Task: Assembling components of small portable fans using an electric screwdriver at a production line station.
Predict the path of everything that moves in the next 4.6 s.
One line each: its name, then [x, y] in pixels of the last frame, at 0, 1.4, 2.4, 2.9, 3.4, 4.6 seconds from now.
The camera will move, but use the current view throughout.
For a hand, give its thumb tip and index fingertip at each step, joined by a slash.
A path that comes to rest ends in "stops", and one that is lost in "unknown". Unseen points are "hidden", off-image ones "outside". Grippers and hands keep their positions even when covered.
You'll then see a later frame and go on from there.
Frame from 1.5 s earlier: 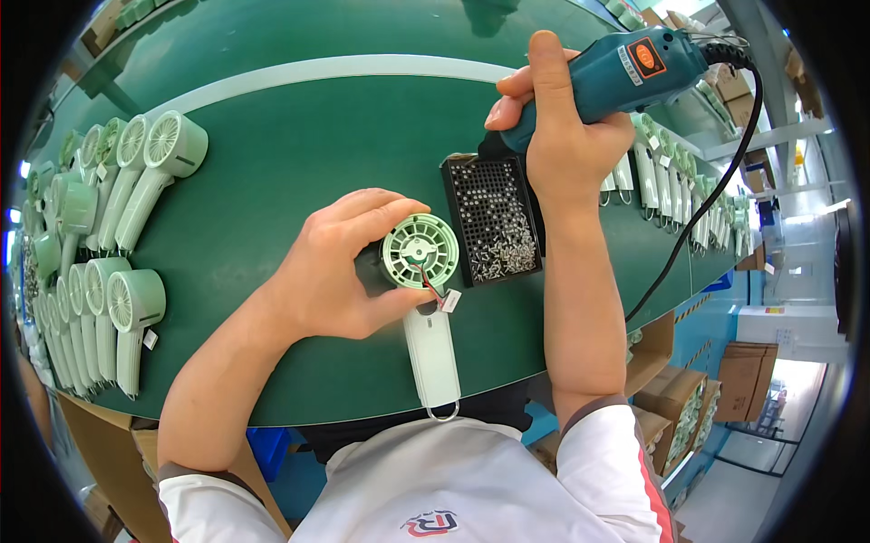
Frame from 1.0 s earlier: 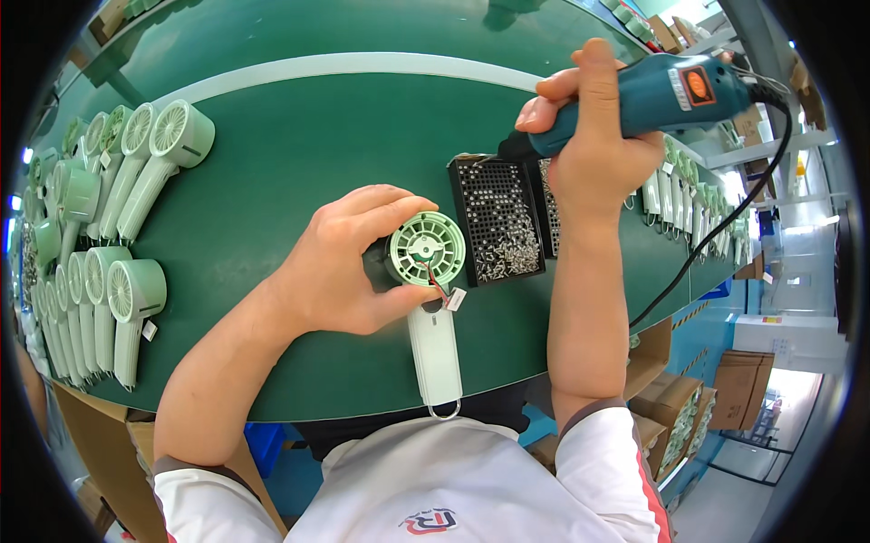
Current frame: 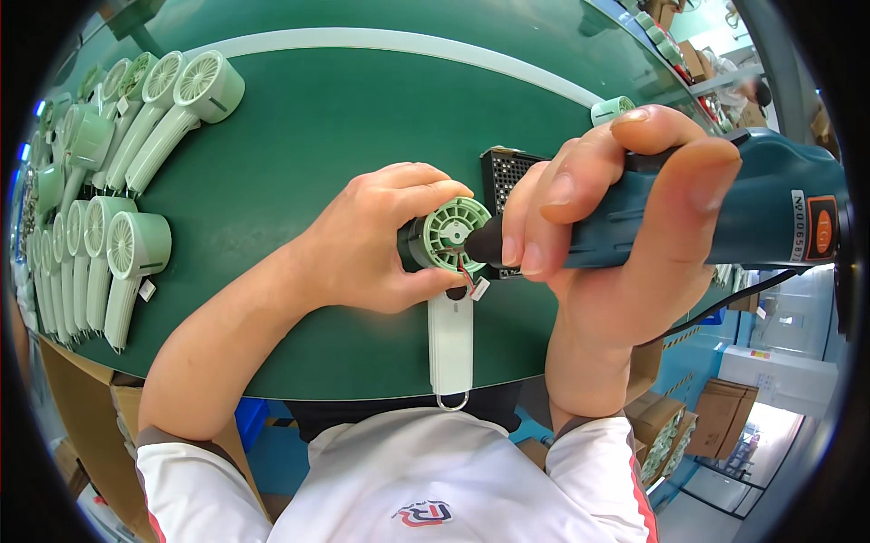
teal electric screwdriver: [673, 210] [631, 195] [688, 161] [675, 151] [675, 145] [710, 249]
mint handheld fan: [451, 296] [472, 290] [459, 299] stops
left hand: [450, 277]/[467, 205] [471, 268]/[471, 215] [443, 273]/[462, 196] [444, 273]/[463, 196] [445, 272]/[464, 198] [449, 282]/[481, 194]
right hand: [750, 202]/[619, 102] [542, 164]/[542, 166] [658, 103]/[642, 102] [647, 93]/[634, 99] [639, 96]/[616, 108] [769, 247]/[747, 200]

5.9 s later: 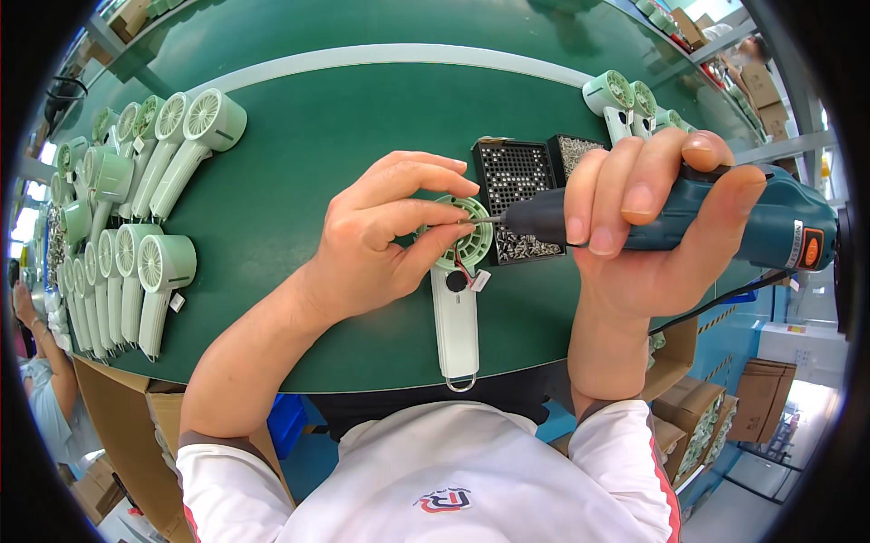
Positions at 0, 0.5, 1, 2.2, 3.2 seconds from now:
teal electric screwdriver: [687, 214] [691, 218] [710, 196] [667, 192] [630, 188]
left hand: [460, 225]/[459, 220] [457, 248]/[472, 205] [455, 258]/[470, 190] [472, 256]/[458, 187] [477, 253]/[463, 194]
right hand: [758, 203]/[713, 150] [754, 199]/[705, 139] [724, 168]/[655, 99] [696, 138]/[621, 78] [583, 157]/[550, 131]

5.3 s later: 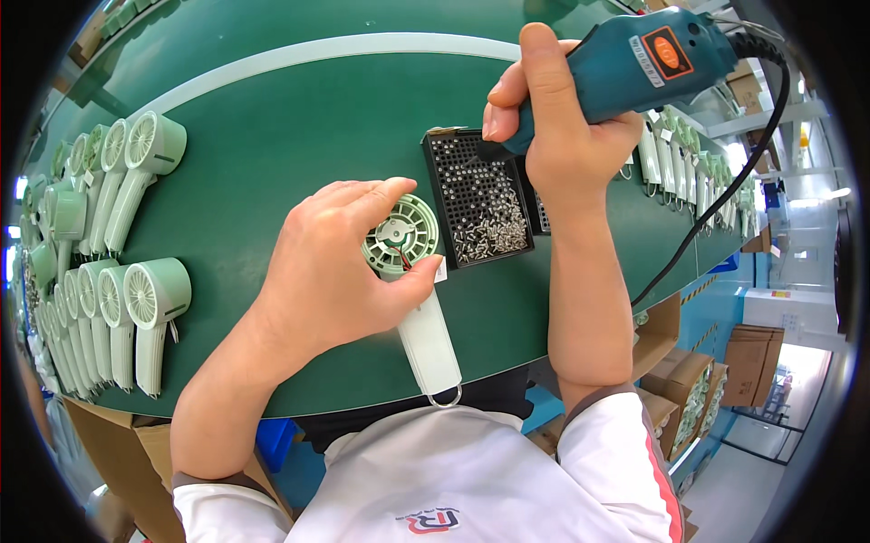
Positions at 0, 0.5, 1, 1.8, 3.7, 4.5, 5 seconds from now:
teal electric screwdriver: [614, 71] [613, 77] [636, 89] [618, 80] hidden [635, 267] [645, 256]
mint handheld fan: [419, 301] [418, 302] [420, 303] [422, 299] [474, 286] [417, 290] [391, 254]
left hand: [416, 258]/[408, 185] [424, 259]/[410, 188] [423, 258]/[413, 185] [432, 259]/[405, 193] [472, 254]/[447, 207] [427, 245]/[398, 176] [388, 195]/[348, 171]
right hand: [534, 37]/[524, 58] [538, 37]/[528, 51] [574, 33]/[554, 42] [536, 13]/[483, 17] unknown

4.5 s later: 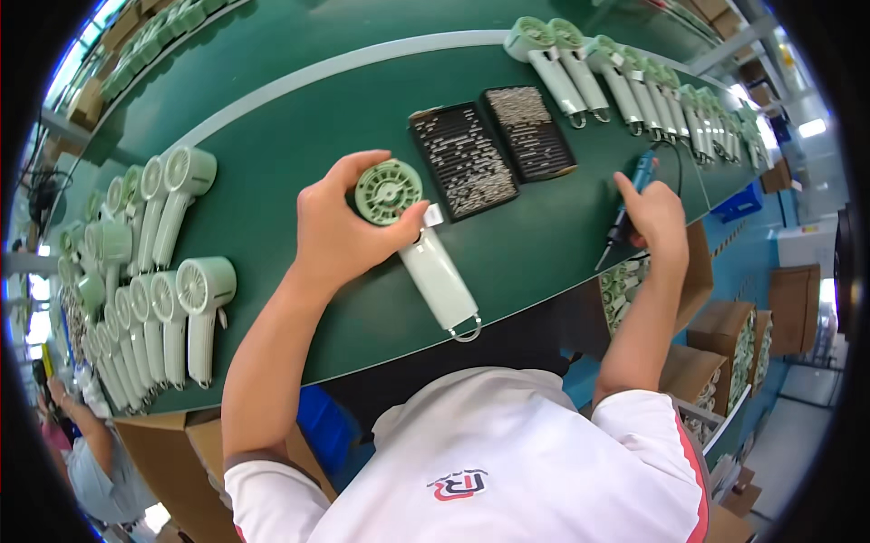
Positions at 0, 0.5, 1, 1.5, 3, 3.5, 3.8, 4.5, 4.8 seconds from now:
mint handheld fan: [419, 247] [392, 222] [441, 180] [450, 191] [599, 287] [666, 348] [634, 336] [608, 329] [612, 326]
left hand: [419, 207]/[385, 158] [377, 172]/[346, 164] [383, 213]/[351, 129] [396, 236]/[368, 144] [458, 329]/[482, 262] [551, 312]/[576, 288] [584, 296]/[598, 264] [576, 294]/[594, 260] [580, 296]/[604, 260]
right hand: [618, 177]/[639, 214] [443, 311]/[455, 232] [537, 224]/[549, 166] [538, 225]/[545, 169] [597, 327]/[614, 299] [663, 344]/[663, 363] [634, 329]/[630, 350] [611, 320]/[601, 333] [614, 321]/[604, 329]

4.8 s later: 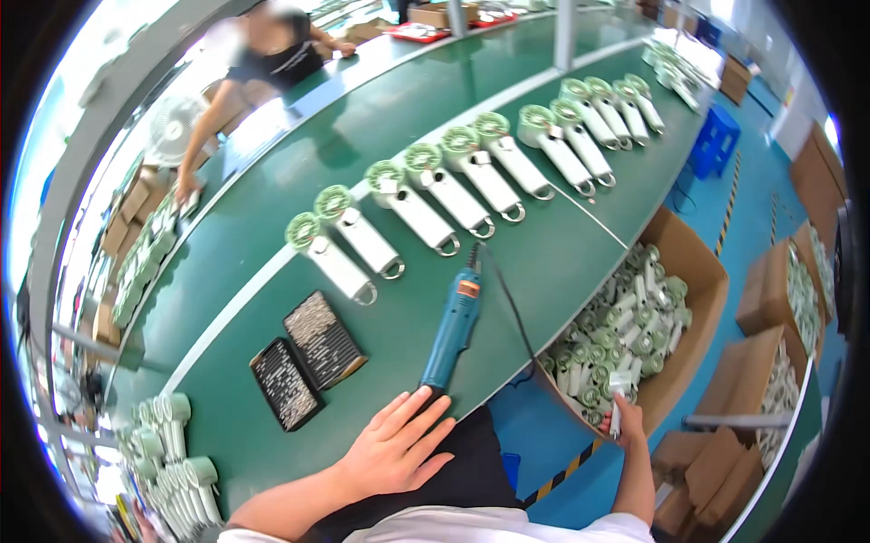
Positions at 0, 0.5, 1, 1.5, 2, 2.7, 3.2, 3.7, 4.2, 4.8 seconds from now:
mint handheld fan: [618, 399] [631, 342] [271, 309] [284, 253] [304, 244] [323, 227] [295, 216] [191, 240] [184, 222] [190, 220]
mint handheld fan: [330, 258] [330, 258] [330, 258] [330, 258] [332, 257] [350, 236] [315, 226] [209, 239] [202, 221] [206, 216]
mint handheld fan: [359, 232] [359, 232] [359, 232] [359, 232] [354, 235] [341, 220] [315, 203] [210, 209] [208, 194] [216, 191]
mint handheld fan: [412, 208] [412, 208] [412, 208] [414, 196] [400, 209] [390, 205] [366, 187] [230, 194] [224, 181] [233, 176]
left hand: [445, 455]/[449, 421] [474, 465]/[460, 415] [276, 308]/[298, 301] [307, 251]/[304, 251] [344, 242]/[337, 239] [362, 224]/[354, 225] [326, 214]/[321, 214] [211, 229]/[208, 231] [202, 210]/[201, 217] [204, 206]/[202, 211]
right hand: [618, 394]/[611, 406] [618, 372]/[623, 358] [288, 346]/[298, 300] [414, 221]/[441, 209] [389, 218]/[422, 226] [378, 233]/[393, 221] [351, 212]/[368, 198] [224, 209]/[238, 201] [219, 195]/[231, 185] [227, 187]/[234, 177]

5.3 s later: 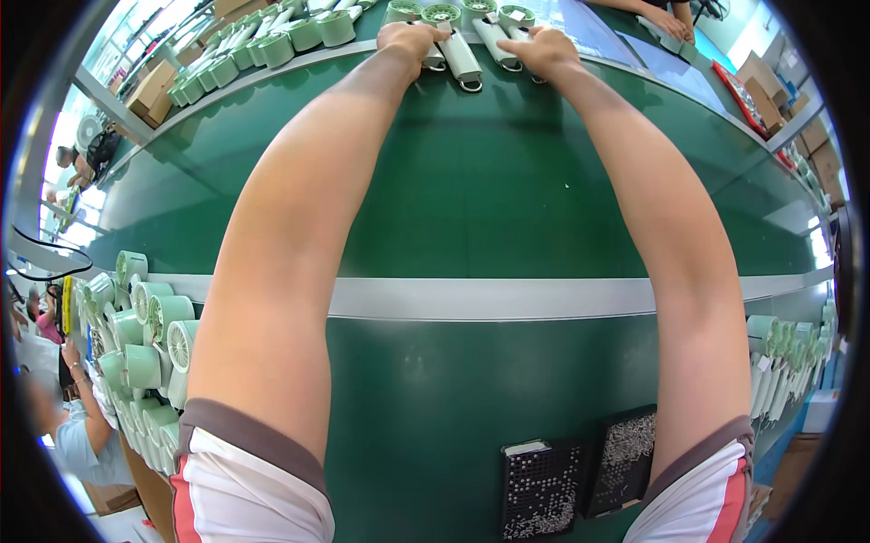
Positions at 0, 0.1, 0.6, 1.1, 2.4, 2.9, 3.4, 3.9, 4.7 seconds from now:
mint handheld fan: [412, 30] [412, 33] [414, 40] [429, 25] hidden hidden hidden hidden hidden
mint handheld fan: [755, 361] [755, 361] [755, 361] [755, 361] [748, 336] [743, 314] [751, 316] [747, 314] [564, 42]
mint handheld fan: [766, 366] [766, 366] [766, 366] [766, 366] [758, 356] [754, 340] [758, 344] [751, 347] [596, 67]
mint handheld fan: [775, 367] [775, 367] [775, 367] [775, 367] [775, 367] [776, 366] [775, 360] [773, 361] [658, 72]
mint handheld fan: hidden hidden hidden hidden [779, 374] [784, 374] [782, 374] [778, 374] [684, 89]
left hand: [451, 31]/[425, 34] [448, 34]/[421, 36] [505, 93]/[430, 31] [479, 69]/[450, 40] [748, 351]/[734, 322] [746, 334]/[728, 308] [751, 338]/[747, 313] [745, 341]/[738, 316] [587, 63]/[563, 56]
right hand: [503, 47]/[536, 36] [493, 60]/[522, 34] [502, 64]/[512, 46] [486, 58]/[504, 39] [766, 361]/[763, 370] [765, 346]/[769, 347] [760, 339]/[761, 339] [755, 339]/[754, 348] [638, 86]/[662, 96]

